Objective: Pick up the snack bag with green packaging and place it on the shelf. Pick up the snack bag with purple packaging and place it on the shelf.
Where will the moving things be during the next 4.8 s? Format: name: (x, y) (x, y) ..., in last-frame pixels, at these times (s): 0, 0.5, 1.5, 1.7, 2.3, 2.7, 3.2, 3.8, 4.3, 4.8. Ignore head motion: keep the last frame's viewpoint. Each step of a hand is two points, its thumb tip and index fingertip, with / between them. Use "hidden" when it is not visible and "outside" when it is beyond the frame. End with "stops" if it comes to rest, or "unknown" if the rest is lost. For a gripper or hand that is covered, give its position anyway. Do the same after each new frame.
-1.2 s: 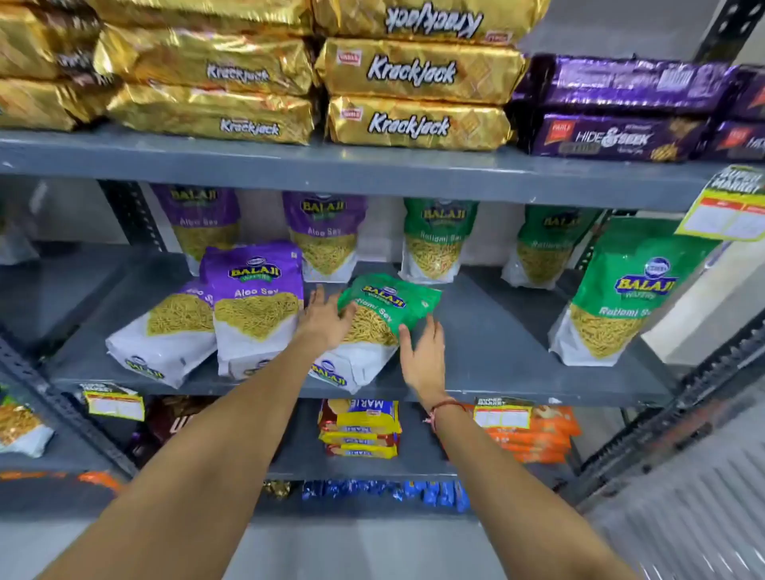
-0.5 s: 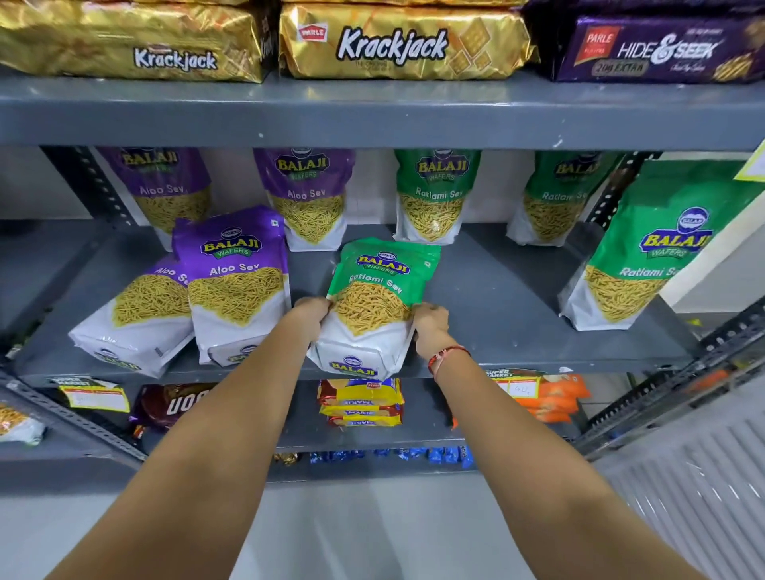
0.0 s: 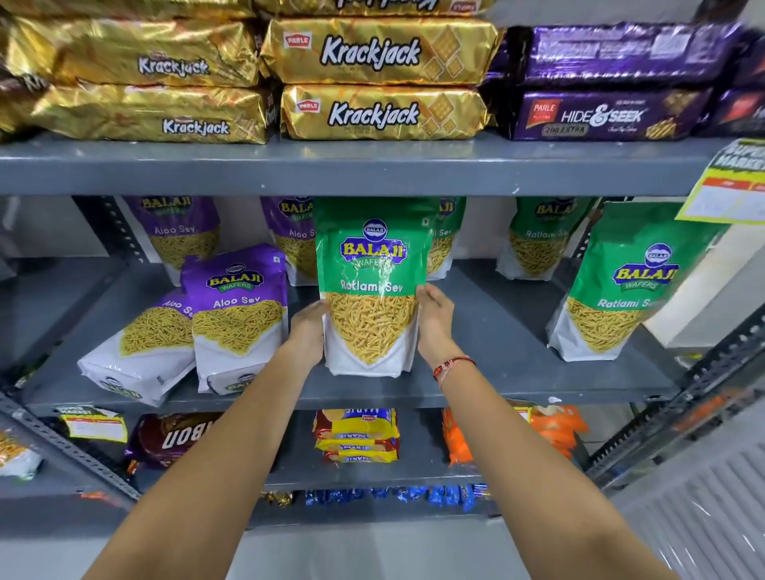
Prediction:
green Balaji Ratlami Sev bag: (372, 287) (434, 275) (503, 285) stops
purple Balaji Aloo Sev bag: (237, 317) (237, 317) (237, 317) (237, 317) (229, 298) (243, 286) (285, 280) (329, 283) (332, 278) (332, 278)
purple Balaji Aloo Sev bag: (146, 343) (146, 343) (146, 343) (146, 343) (146, 343) (146, 343) (146, 343) (146, 343) (146, 343) (134, 329)
left hand: (331, 307)/(343, 304) (390, 289)/(397, 283) (335, 293)/(339, 294) (210, 312)/(207, 316) (232, 362)/(231, 348) (243, 362)/(228, 339) (283, 354)/(263, 324) (318, 359)/(300, 328) (205, 309)/(191, 292) (126, 344)/(126, 369)
right hand: (418, 291)/(409, 288) (482, 278)/(469, 273) (466, 333)/(464, 332) (336, 318)/(344, 319) (256, 362)/(276, 325) (270, 365)/(287, 324) (309, 352)/(327, 309) (341, 354)/(366, 324) (289, 351)/(302, 346) (139, 360)/(161, 354)

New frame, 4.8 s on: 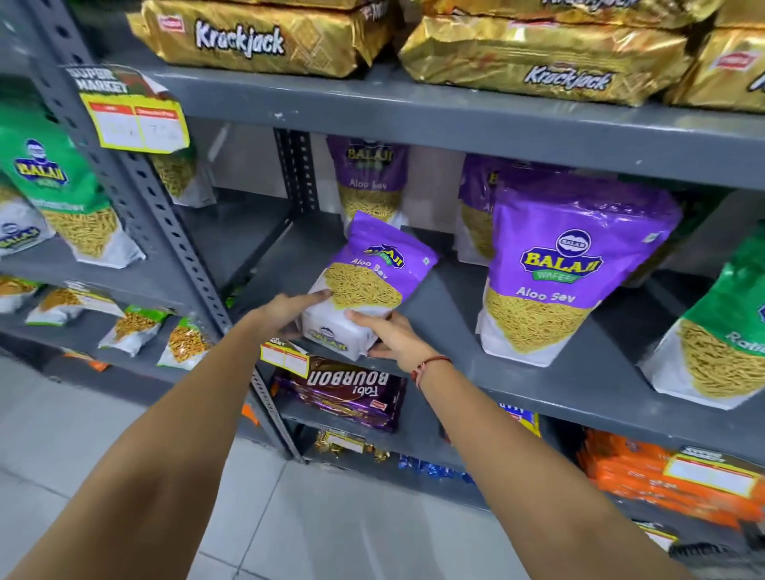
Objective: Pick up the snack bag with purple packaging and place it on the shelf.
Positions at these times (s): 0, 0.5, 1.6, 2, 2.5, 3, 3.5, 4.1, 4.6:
purple Balaji Aloo Sev bag: (558, 265) (558, 265) (558, 265) (558, 265) (558, 265) (558, 265) (558, 265) (550, 274) (503, 267)
purple Balaji Aloo Sev bag: (362, 285) (368, 241) (355, 234) (346, 232) (331, 229) (328, 232) (319, 231) (317, 248) (317, 248)
left hand: (332, 293)/(320, 314) (330, 301)/(324, 289) (336, 307)/(324, 278) (316, 241)/(315, 231) (269, 153)/(282, 161) (307, 305)/(305, 280) (301, 297)/(283, 285) (501, 355)/(489, 314) (462, 339)/(455, 310)
right hand: (346, 312)/(358, 310) (357, 316)/(382, 282) (354, 321)/(386, 281) (346, 316)/(373, 292) (325, 306)/(355, 282) (336, 313)/(356, 291) (347, 316)/(373, 290) (525, 343)/(567, 326) (483, 340)/(514, 322)

